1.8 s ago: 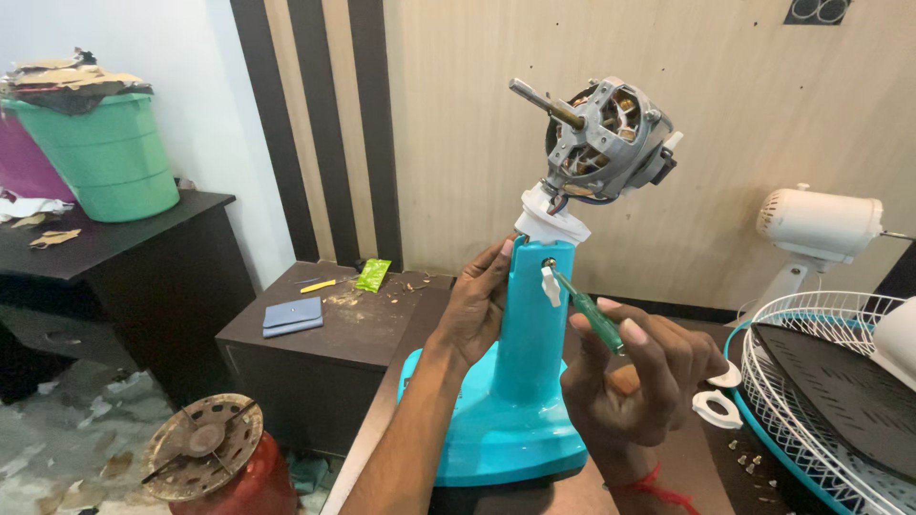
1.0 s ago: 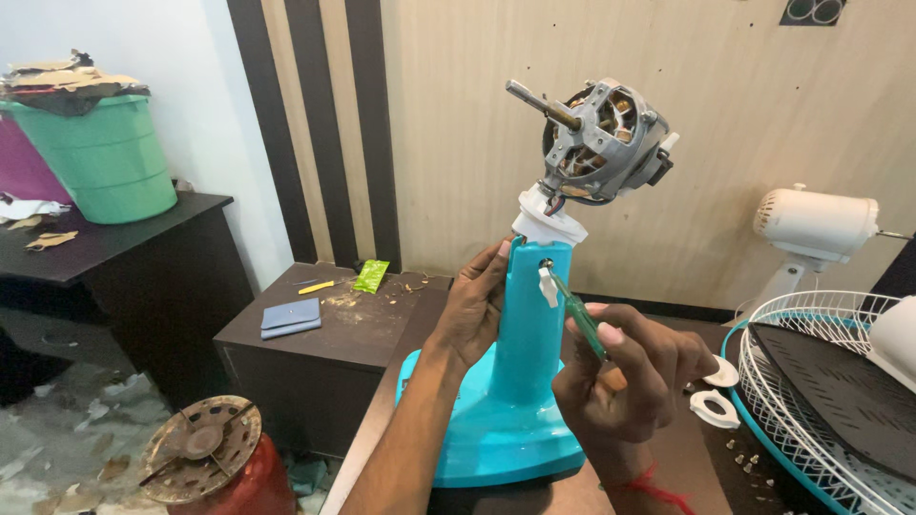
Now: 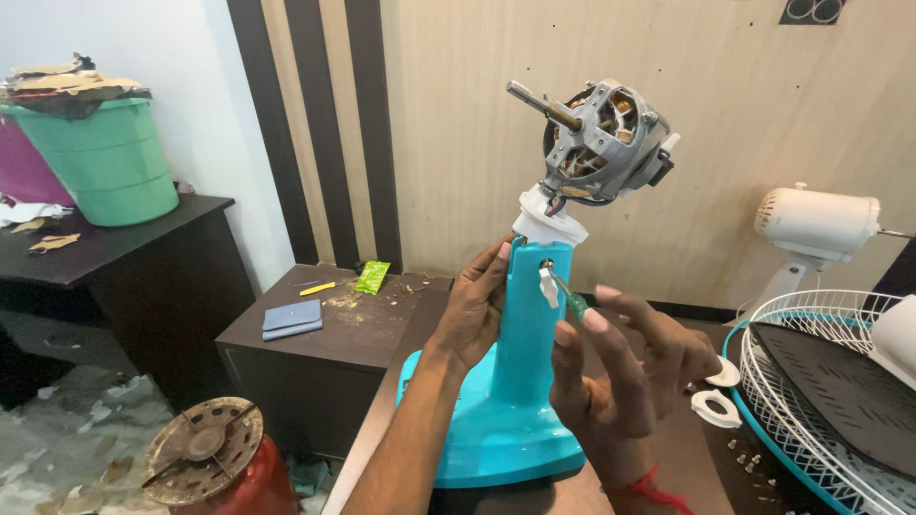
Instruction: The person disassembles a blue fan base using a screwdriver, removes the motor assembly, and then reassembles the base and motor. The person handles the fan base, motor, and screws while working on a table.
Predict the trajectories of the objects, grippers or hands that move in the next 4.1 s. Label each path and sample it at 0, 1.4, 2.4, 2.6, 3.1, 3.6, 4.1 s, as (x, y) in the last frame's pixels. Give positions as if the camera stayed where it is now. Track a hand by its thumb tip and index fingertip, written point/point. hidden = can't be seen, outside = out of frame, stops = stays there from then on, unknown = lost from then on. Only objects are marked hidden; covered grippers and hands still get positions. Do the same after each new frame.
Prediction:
left hand: (504, 250)/(525, 234) (504, 252)/(523, 238) (503, 253)/(522, 233) (503, 253)/(522, 233) (513, 263)/(532, 234) (523, 250)/(543, 244) (523, 238)/(540, 230)
right hand: (571, 328)/(589, 324) (559, 325)/(582, 322) (604, 313)/(611, 314) (602, 315)/(609, 318) (604, 301)/(625, 286) (575, 269)/(583, 268) (571, 236)/(575, 227)

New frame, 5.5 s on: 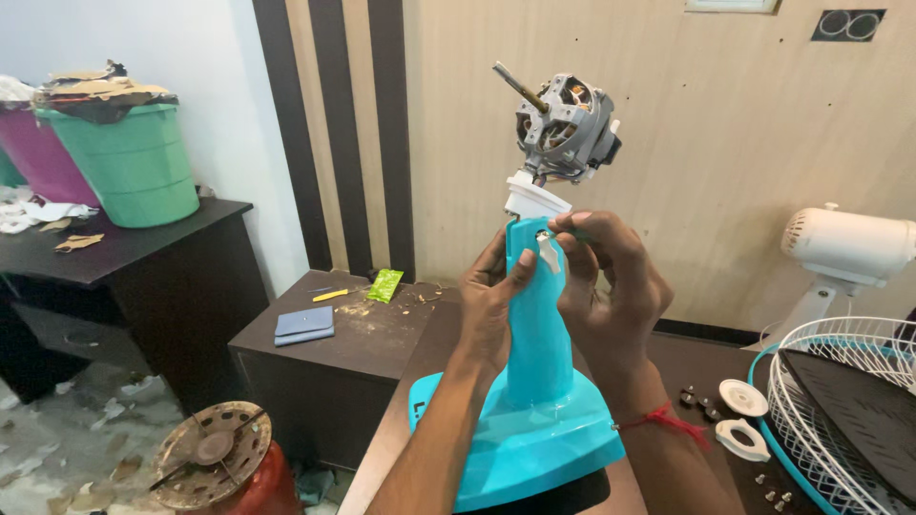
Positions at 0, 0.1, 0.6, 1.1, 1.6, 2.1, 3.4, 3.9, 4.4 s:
blue fan stand with exposed motor: (537, 343) (540, 346) (546, 367) (544, 368) (544, 368) (544, 368) (556, 365) stops
green-handled screwdriver: hidden hidden (605, 290) (617, 319) (624, 355) (600, 383) (753, 409) (765, 465) (743, 447)
small metal nut: hidden hidden hidden (496, 281) (511, 305) (538, 321) hidden hidden hidden
left hand: (529, 253)/(530, 224) (518, 249)/(531, 226) (519, 265)/(526, 256) (487, 295)/(486, 254) (508, 309)/(504, 272) (531, 331)/(545, 287) (600, 336)/(575, 296) (601, 332)/(574, 312) (601, 331)/(574, 310)
right hand: (568, 232)/(582, 216) (576, 238)/(591, 222) (602, 284)/(628, 280) (599, 310)/(642, 297) (558, 333)/(570, 307) (540, 347)/(551, 308) (730, 421)/(741, 410) (773, 496)/(761, 461) (744, 466)/(759, 454)

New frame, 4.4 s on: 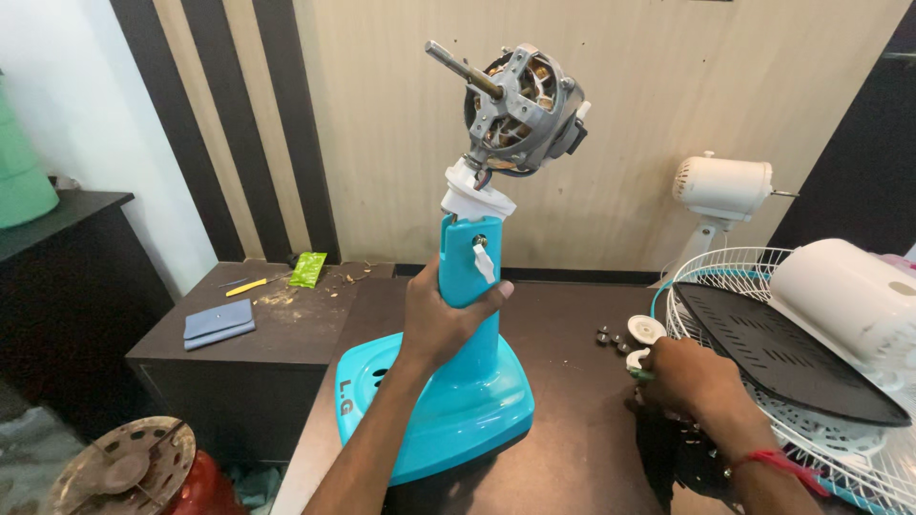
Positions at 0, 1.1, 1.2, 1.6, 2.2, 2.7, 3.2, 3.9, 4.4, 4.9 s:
green-handled screwdriver: (643, 375) (553, 293) (543, 299) (610, 321) (514, 320) (513, 315) (516, 316) (559, 219) (570, 222) (649, 242)
left hand: (507, 288)/(482, 271) (486, 290)/(463, 224) (473, 295)/(460, 219) (457, 250)/(465, 223) (451, 258)/(460, 228) (453, 259)/(462, 228) (454, 260)/(462, 227) (458, 263)/(469, 216) (455, 261)/(467, 216) (483, 295)/(469, 216)
right hand: (644, 391)/(656, 378) (549, 309)/(567, 289) (535, 316)/(553, 294) (585, 311)/(585, 295) (492, 256)/(475, 290) (489, 255)/(481, 286) (481, 257)/(499, 285) (465, 259)/(561, 181) (478, 260)/(567, 196) (690, 225)/(663, 230)

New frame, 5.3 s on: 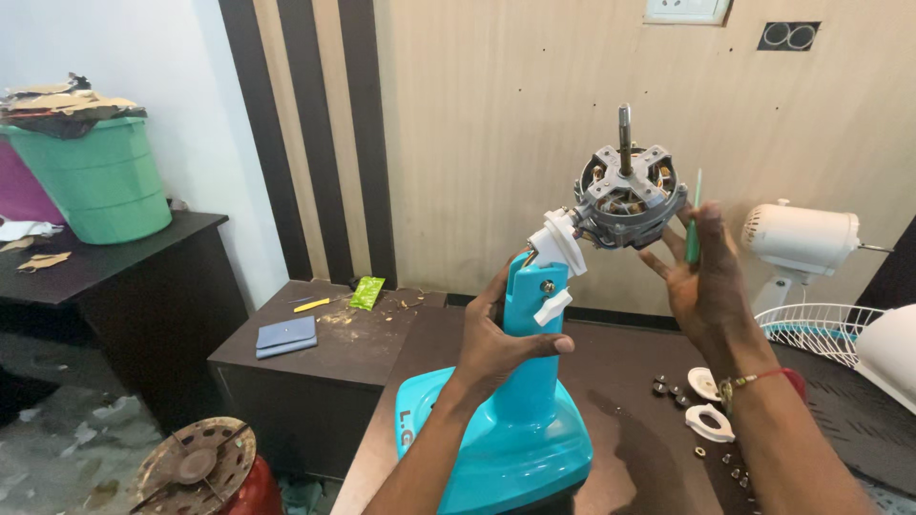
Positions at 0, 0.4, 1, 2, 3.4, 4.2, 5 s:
blue fan stand with exposed motor: (527, 362) (524, 362) (491, 317) (454, 368) (453, 401) (450, 398) (423, 399)
green-handled screwdriver: (694, 229) (682, 215) hidden (701, 380) (686, 407) (687, 382) (538, 391)
white plastic wing knob: (552, 308) (552, 308) (552, 308) (552, 308) (552, 308) (552, 308) (524, 400)
left hand: (573, 347)/(537, 253) (583, 359)/(529, 254) (504, 363)/(497, 302) (427, 407)/(447, 364) (416, 431)/(443, 401) (428, 436)/(461, 372) (510, 434)/(500, 395)
right hand: (717, 211)/(686, 199) (670, 219)/(630, 177) (668, 290)/(673, 244) (631, 383)/(668, 350) (610, 410)/(645, 430) (627, 385)/(670, 390) (528, 430)/(531, 393)

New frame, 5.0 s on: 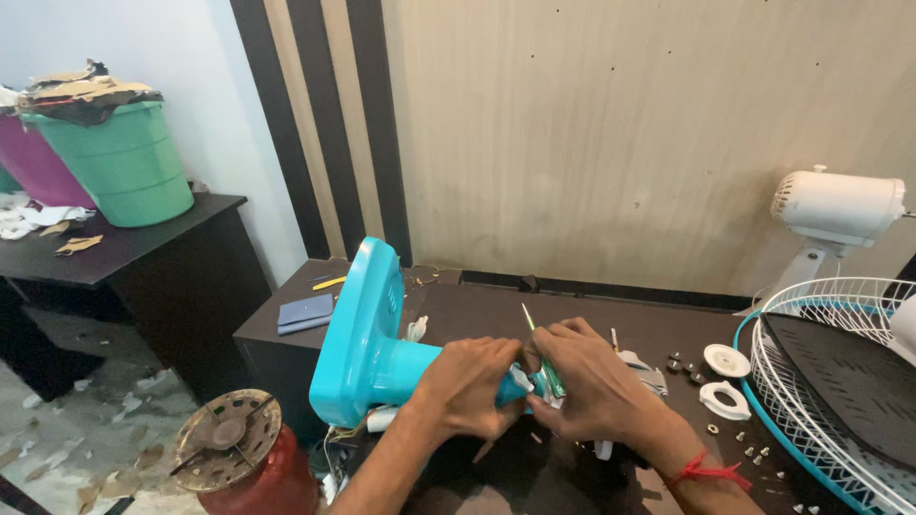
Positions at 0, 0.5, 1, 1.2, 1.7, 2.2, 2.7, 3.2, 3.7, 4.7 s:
white plastic wing knob: (521, 378) (517, 381) (517, 391) stops
left hand: (518, 408)/(508, 369) (507, 400)/(509, 365) (506, 414)/(496, 392) (504, 412)/(494, 397) (496, 416)/(528, 377) (498, 403)/(522, 374) (507, 424)/(503, 392) (526, 413)/(512, 380) (510, 425)/(497, 401) (515, 431)/(498, 403)
right hand: (535, 405)/(539, 368) (528, 398)/(541, 357) (528, 401)/(542, 363) (531, 390)/(542, 358) (519, 425)/(537, 371) (521, 417)/(541, 370) (539, 398)/(546, 372) (539, 399)/(546, 376) (531, 391)/(551, 371) (531, 395)/(548, 372)

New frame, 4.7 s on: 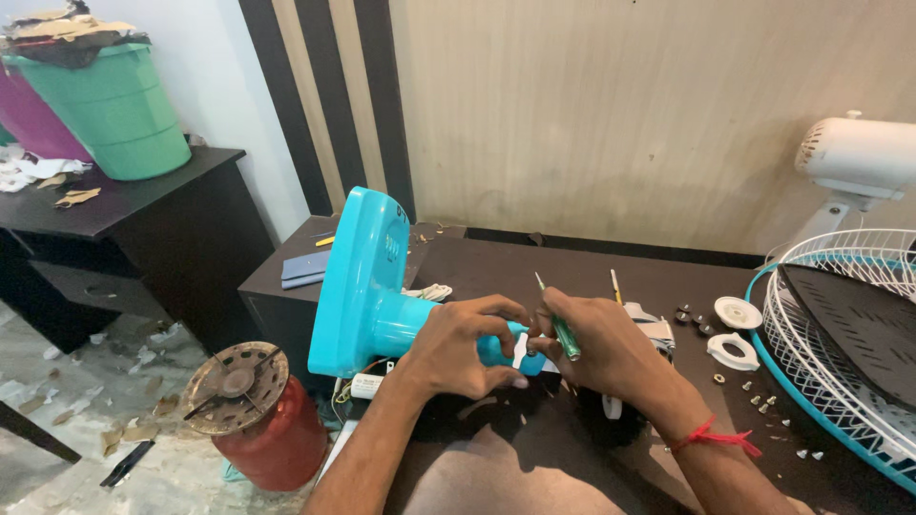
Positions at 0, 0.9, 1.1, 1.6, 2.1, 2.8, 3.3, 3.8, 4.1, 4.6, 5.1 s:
left hand: (517, 385)/(499, 357) (519, 380)/(501, 358) (527, 372)/(503, 333) (512, 373)/(502, 345) (519, 365)/(516, 328) (510, 365)/(513, 338) (521, 373)/(505, 347) (519, 369)/(505, 341) (505, 372)/(504, 354) (522, 360)/(509, 327) (524, 372)/(508, 332)
right hand: (534, 349)/(552, 325) (532, 345)/(552, 321) (538, 346)/(552, 326) (537, 357)/(547, 329) (535, 357)/(548, 332) (541, 347)/(558, 335) (541, 342)/(558, 329) (529, 362)/(550, 330) (533, 345)/(561, 322) (537, 367)/(548, 341) (535, 338)/(560, 327)

